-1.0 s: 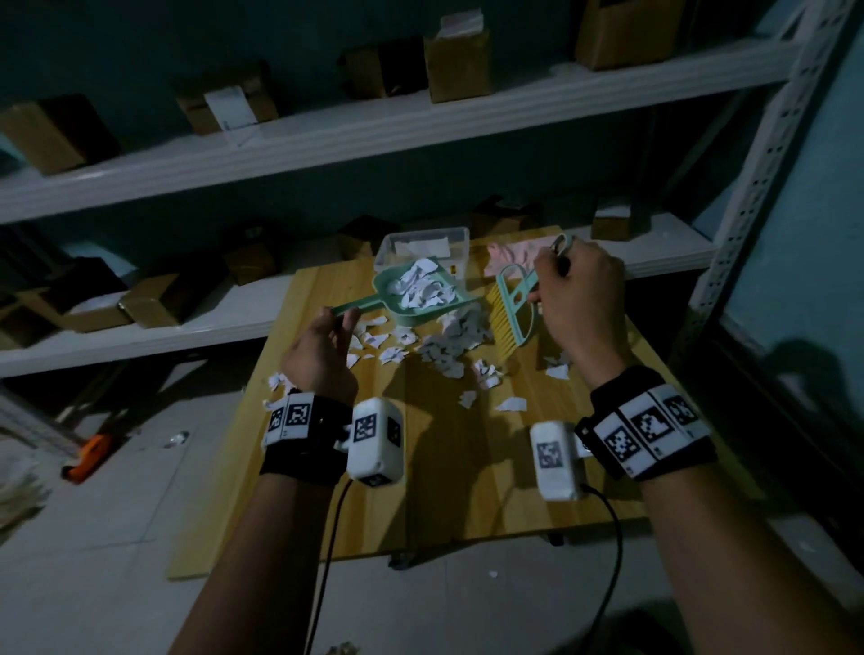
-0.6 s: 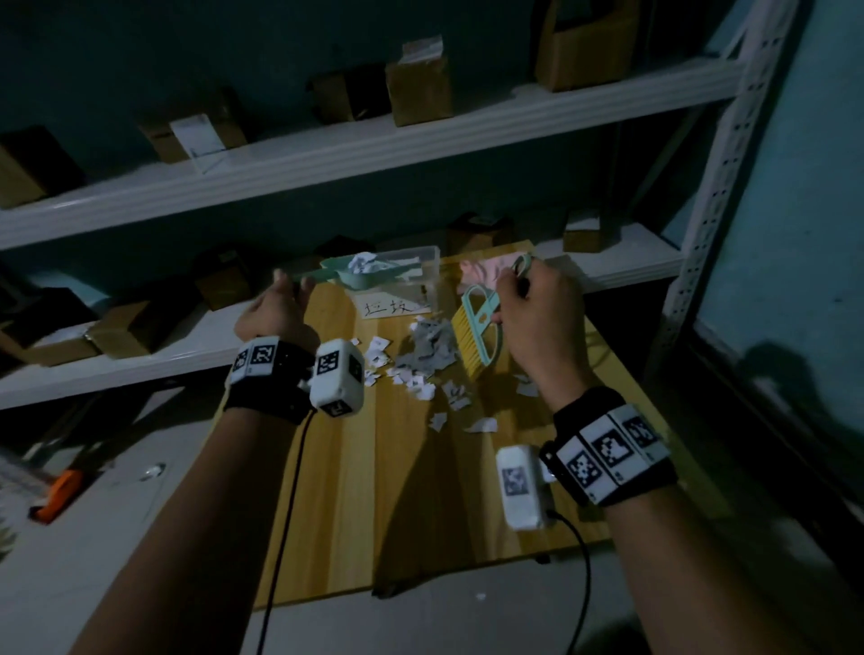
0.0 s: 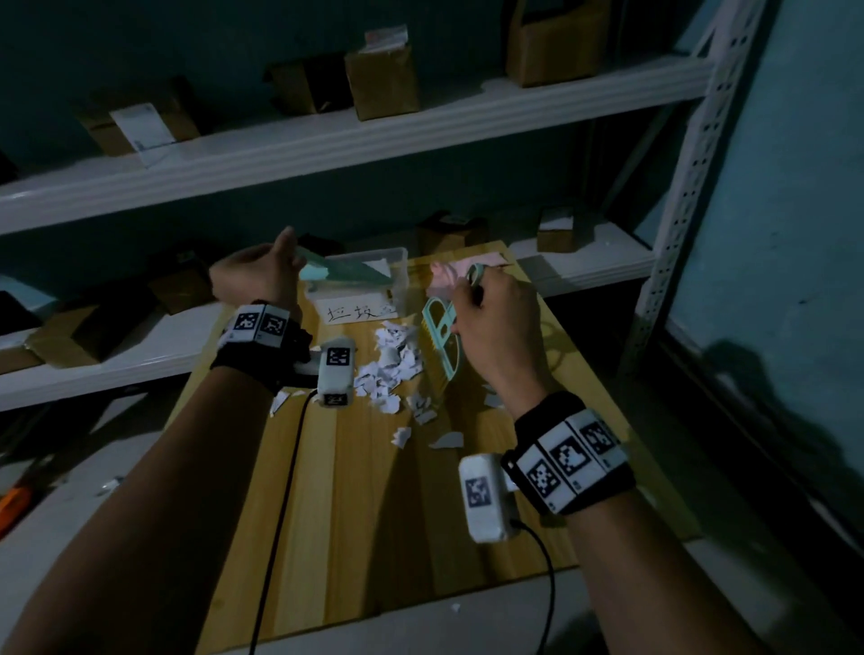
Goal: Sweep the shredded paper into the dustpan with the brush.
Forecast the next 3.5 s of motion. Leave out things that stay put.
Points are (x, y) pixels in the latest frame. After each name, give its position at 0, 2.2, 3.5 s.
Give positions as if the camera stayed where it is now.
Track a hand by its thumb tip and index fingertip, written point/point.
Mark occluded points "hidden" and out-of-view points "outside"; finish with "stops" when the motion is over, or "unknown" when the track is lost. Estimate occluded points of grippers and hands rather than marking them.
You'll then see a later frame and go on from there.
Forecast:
mint green dustpan: (337, 271) (302, 362) (355, 435)
green hand brush with yellow bristles: (443, 328) (459, 338) (362, 341)
white shredded paper scraps: (390, 367) (390, 367) (330, 373)
left hand: (294, 227)/(290, 239) (198, 410)/(204, 398) (254, 417)/(265, 416)
right hand: (460, 271)/(458, 296) (472, 273)/(478, 298) (352, 347)/(362, 365)

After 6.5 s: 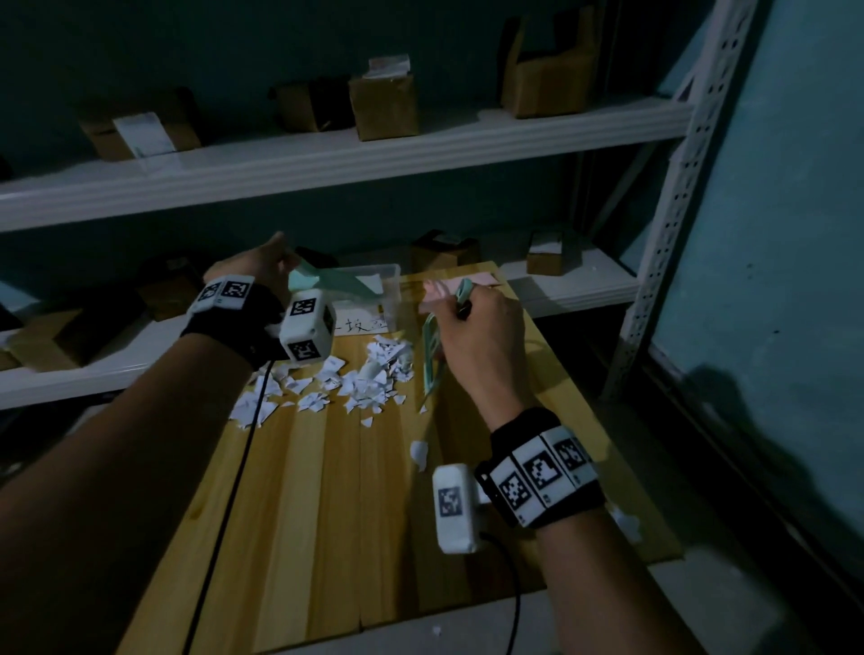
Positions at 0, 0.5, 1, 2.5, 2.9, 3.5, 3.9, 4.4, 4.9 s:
mint green dustpan: (332, 282) (333, 277) (332, 273) (287, 349) (264, 392) (279, 442) (280, 438) (303, 428) (305, 427)
green hand brush with yellow bristles: (433, 348) (432, 349) (431, 350) (413, 368) (456, 361) (505, 362) (431, 336) (349, 381) (336, 401)
white shredded paper scraps: (370, 377) (370, 377) (370, 377) (370, 377) (370, 377) (370, 377) (370, 377) (347, 388) (331, 410)
left hand: (273, 231)/(268, 245) (280, 221)/(278, 236) (275, 216)/(273, 232) (185, 385)/(198, 379) (146, 443)/(159, 427) (148, 447)/(164, 438) (166, 434)/(175, 433) (194, 429)/(204, 424) (205, 428)/(215, 425)

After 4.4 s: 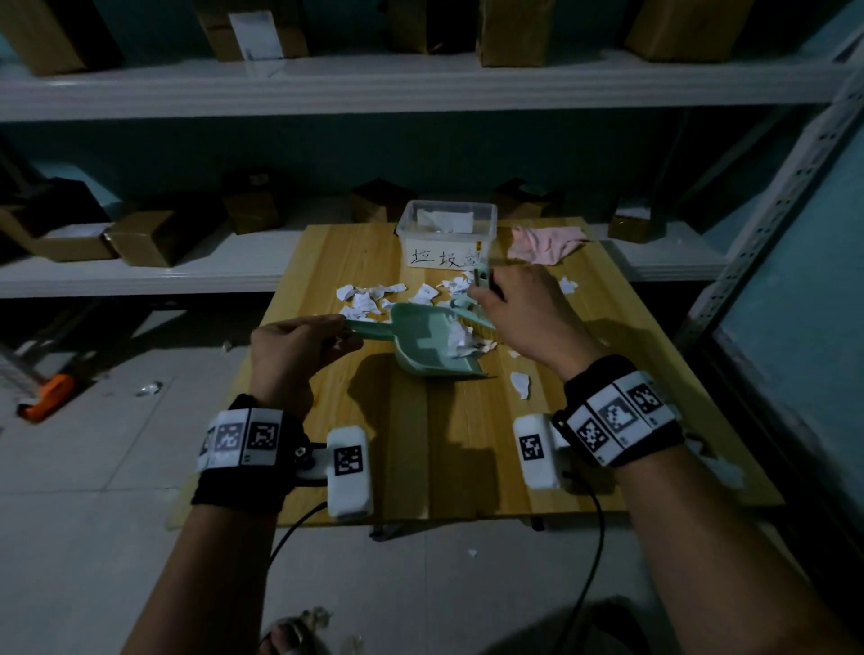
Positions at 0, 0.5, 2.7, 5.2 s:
mint green dustpan: (429, 339) (430, 339) (447, 193) hidden
green hand brush with yellow bristles: (475, 303) (467, 318) (547, 288) hidden
white shredded paper scraps: (456, 313) (445, 330) (403, 308) (403, 308)
left hand: (335, 324)/(341, 321) (344, 324)/(350, 324) (413, 128)/(391, 128) unknown
right hand: (470, 285)/(477, 301) (474, 269)/(475, 284) (565, 249)/(561, 264) unknown

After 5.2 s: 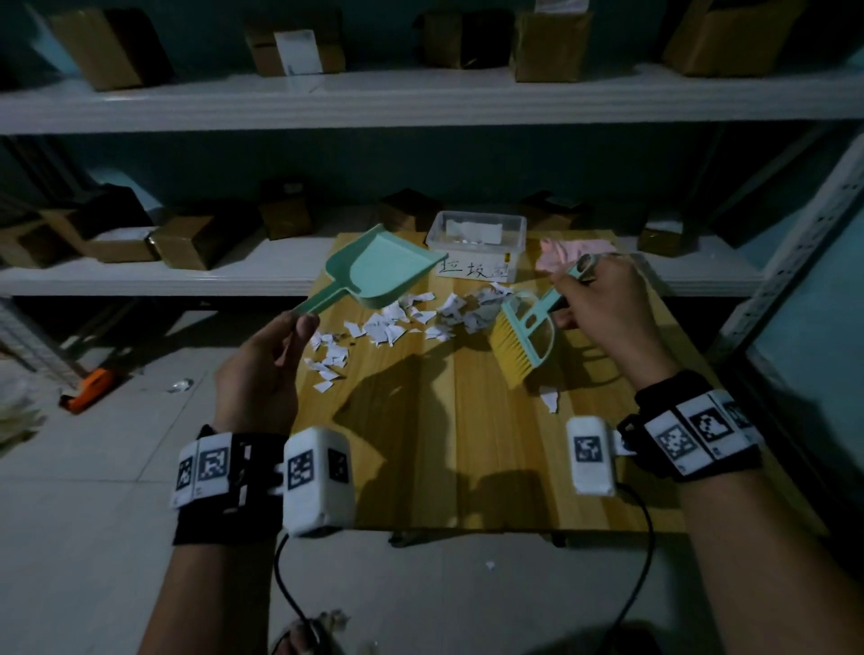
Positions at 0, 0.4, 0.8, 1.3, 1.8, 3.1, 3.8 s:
mint green dustpan: hidden (363, 269) (350, 263) (348, 264) (391, 281) (426, 350) (471, 368)
green hand brush with yellow bristles: hidden (373, 347) (321, 342) (341, 351) (439, 361) (607, 344) (518, 340)
white shredded paper scraps: (429, 319) (429, 319) (429, 319) (429, 319) (452, 313) (488, 316) (483, 319)

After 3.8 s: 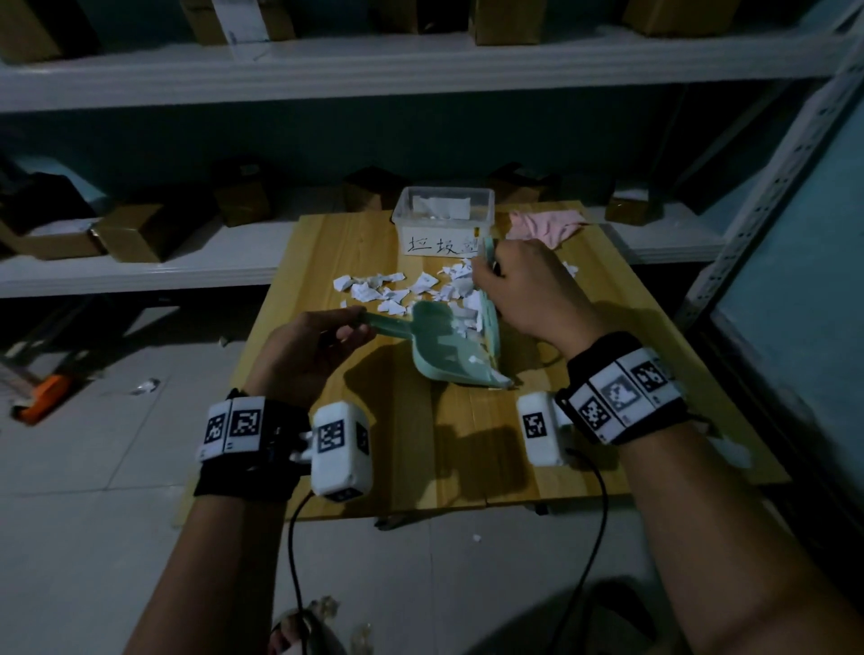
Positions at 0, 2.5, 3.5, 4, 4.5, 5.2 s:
mint green dustpan: (444, 346) (458, 202) (461, 193) (439, 163) (395, 288) (422, 298)
green hand brush with yellow bristles: (490, 313) (572, 261) (567, 263) (565, 260) (566, 250) (451, 276)
white shredded paper scraps: (454, 294) (472, 288) (472, 288) (472, 288) (472, 288) (457, 300)
left hand: (356, 313)/(367, 312) (417, 149)/(404, 151) (430, 130)/(420, 137) (347, 123)/(339, 123) (304, 268)/(310, 273) (343, 293)/(343, 282)
right hand: (472, 254)/(484, 288) (592, 201)/(579, 232) (586, 208)/(578, 235) (593, 205)/(580, 230) (587, 212)/(583, 219) (460, 256)/(459, 274)

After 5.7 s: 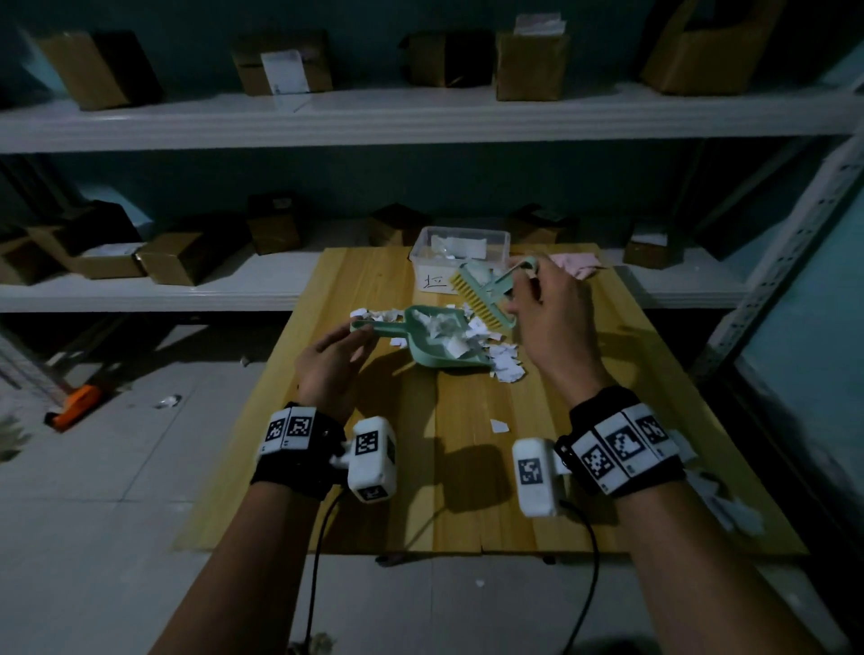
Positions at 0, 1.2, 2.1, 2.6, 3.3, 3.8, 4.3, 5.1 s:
mint green dustpan: (437, 338) (463, 205) (474, 227) (437, 294) (370, 314) (308, 298) (317, 311) (366, 328)
green hand brush with yellow bristles: (487, 294) (584, 274) (580, 287) (543, 304) (592, 315) (433, 335) (401, 368) (522, 365)
white shredded paper scraps: (479, 342) (487, 343) (487, 343) (487, 343) (487, 343) (487, 343) (393, 331) (467, 333)
left hand: (364, 332)/(360, 321) (411, 177)/(410, 171) (429, 192)/(413, 193) (361, 288)/(358, 282) (289, 327)/(286, 314) (223, 326)/(221, 320) (240, 328)/(243, 320) (285, 334)/(288, 324)
right hand: (514, 271)/(507, 276) (621, 255)/(609, 262) (615, 260)/(604, 272) (579, 269)/(572, 271) (627, 254)/(622, 273) (489, 283)/(488, 278) (438, 322)/(437, 320) (571, 301)/(559, 307)

